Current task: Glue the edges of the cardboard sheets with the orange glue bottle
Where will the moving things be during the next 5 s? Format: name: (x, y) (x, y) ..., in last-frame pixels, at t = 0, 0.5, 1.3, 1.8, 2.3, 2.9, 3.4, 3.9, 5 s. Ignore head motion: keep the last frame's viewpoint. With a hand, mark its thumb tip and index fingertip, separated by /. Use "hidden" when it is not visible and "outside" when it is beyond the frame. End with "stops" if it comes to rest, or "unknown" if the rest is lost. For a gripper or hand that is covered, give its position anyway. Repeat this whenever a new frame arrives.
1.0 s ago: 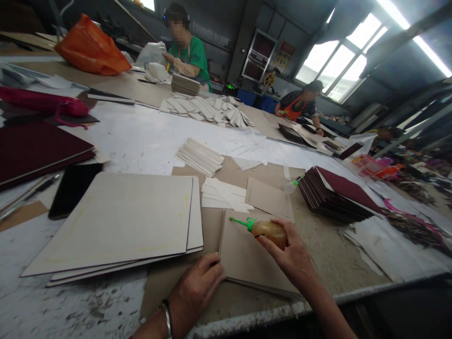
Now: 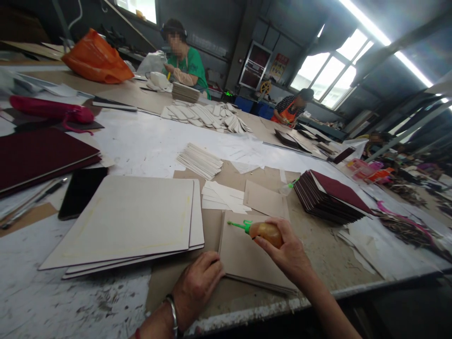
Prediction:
orange glue bottle with green nozzle: (266, 234) (273, 255) (285, 284) (328, 307) (366, 327) (331, 255) (349, 288) (358, 318) (325, 278)
left hand: (222, 270)/(226, 268) (222, 270)/(223, 273) (220, 273)/(225, 274) (220, 276)/(226, 273) (223, 283)/(227, 273) (210, 282)/(220, 271) (222, 284)/(226, 273) (223, 283)/(227, 274) (222, 274)/(224, 265)
right hand: (260, 236)/(265, 224) (265, 259)/(269, 246) (279, 290)/(279, 274) (319, 309)/(319, 293) (356, 327)/(354, 310) (323, 257)/(327, 248) (340, 290)/(341, 276) (352, 319)/(350, 301) (335, 275)/(322, 261)

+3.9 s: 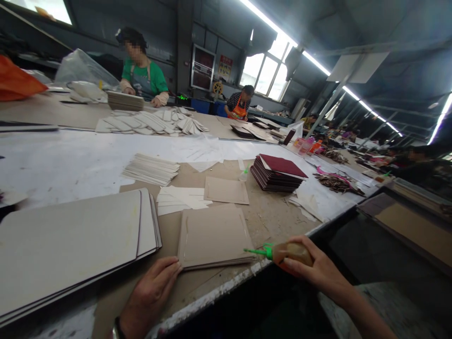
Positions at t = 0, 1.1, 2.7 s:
orange glue bottle with green nozzle: (292, 255) (272, 236) (264, 221)
left hand: (178, 275)/(185, 266) (177, 268)/(180, 259) (179, 271)/(183, 254)
right hand: (285, 257)/(287, 245) (275, 230)/(270, 224) (254, 252)/(250, 244)

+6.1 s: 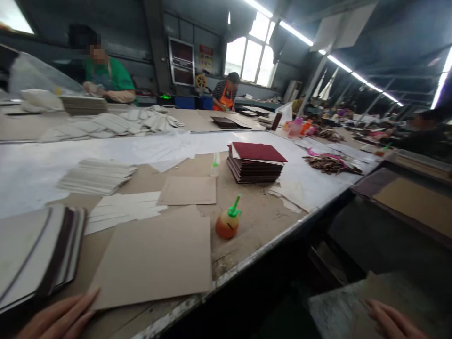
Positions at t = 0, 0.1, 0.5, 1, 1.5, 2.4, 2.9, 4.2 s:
orange glue bottle with green nozzle: (228, 224) (228, 224) (230, 218) (225, 226) (204, 223) (210, 274) (150, 256) (142, 229)
brown cardboard sheet: (159, 259) (159, 259) (159, 259) (154, 256) (150, 258) stops

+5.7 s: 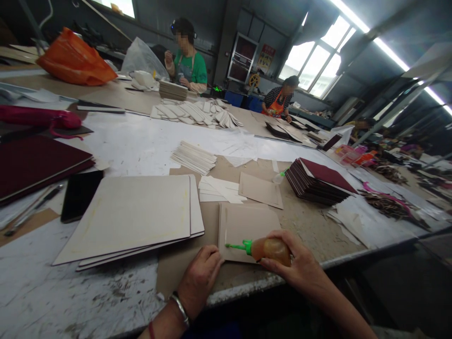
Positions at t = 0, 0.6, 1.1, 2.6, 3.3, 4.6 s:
orange glue bottle with green nozzle: (271, 250) (280, 263) (314, 275) (322, 239) (345, 282) (300, 229)
left hand: (222, 259)/(226, 257) (221, 259)/(226, 259) (224, 261)/(227, 258) (219, 266)/(224, 256) (228, 267)/(227, 258) (213, 266)/(221, 258)
right hand: (264, 257)/(267, 241) (275, 271)/(276, 253) (308, 282)/(308, 264) (316, 243)/(318, 233) (340, 286)/(337, 270) (305, 266)/(297, 258)

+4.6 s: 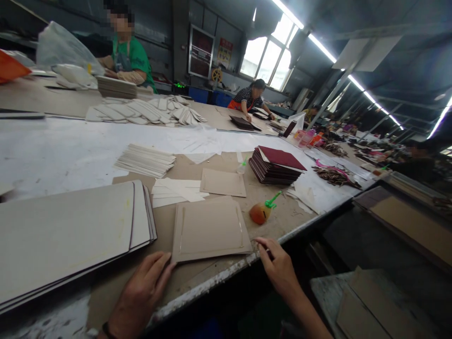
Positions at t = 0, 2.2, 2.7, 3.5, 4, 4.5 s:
orange glue bottle with green nozzle: (260, 213) (260, 213) (260, 213) (262, 214) (271, 216) (270, 239)
brown cardboard sheet: (211, 229) outside hidden hidden hidden hidden
right hand: (261, 245)/(255, 240) outside unknown

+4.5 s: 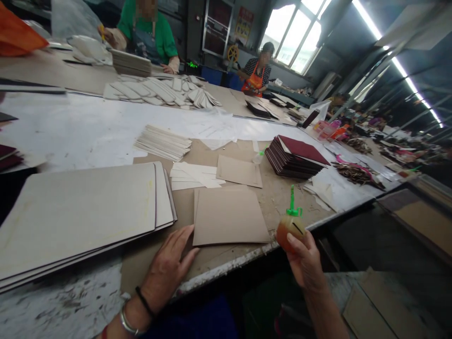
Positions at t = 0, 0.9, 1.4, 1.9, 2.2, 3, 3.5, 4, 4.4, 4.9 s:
orange glue bottle with green nozzle: (291, 233) (285, 246) (298, 231) (314, 245) (309, 246) (285, 246) (255, 221) (247, 208) (246, 205) (244, 201)
brown cardboard sheet: (230, 217) (230, 218) (237, 205) (234, 170) (232, 196) (235, 218) (226, 219) stops
left hand: (196, 248)/(194, 227) (193, 249)/(204, 238) (203, 222)/(213, 213) (207, 161)/(202, 163) (208, 176)/(198, 182) (210, 214)/(209, 206) (195, 246)/(206, 239) stops
right hand: (288, 234)/(292, 225) (293, 249)/(291, 238) (313, 237)/(310, 224) (335, 253)/(331, 238) (332, 257)/(327, 244) (294, 252)/(296, 236) (248, 226)/(258, 209) (232, 208)/(239, 196) (230, 203)/(236, 194) (228, 201)/(235, 193)

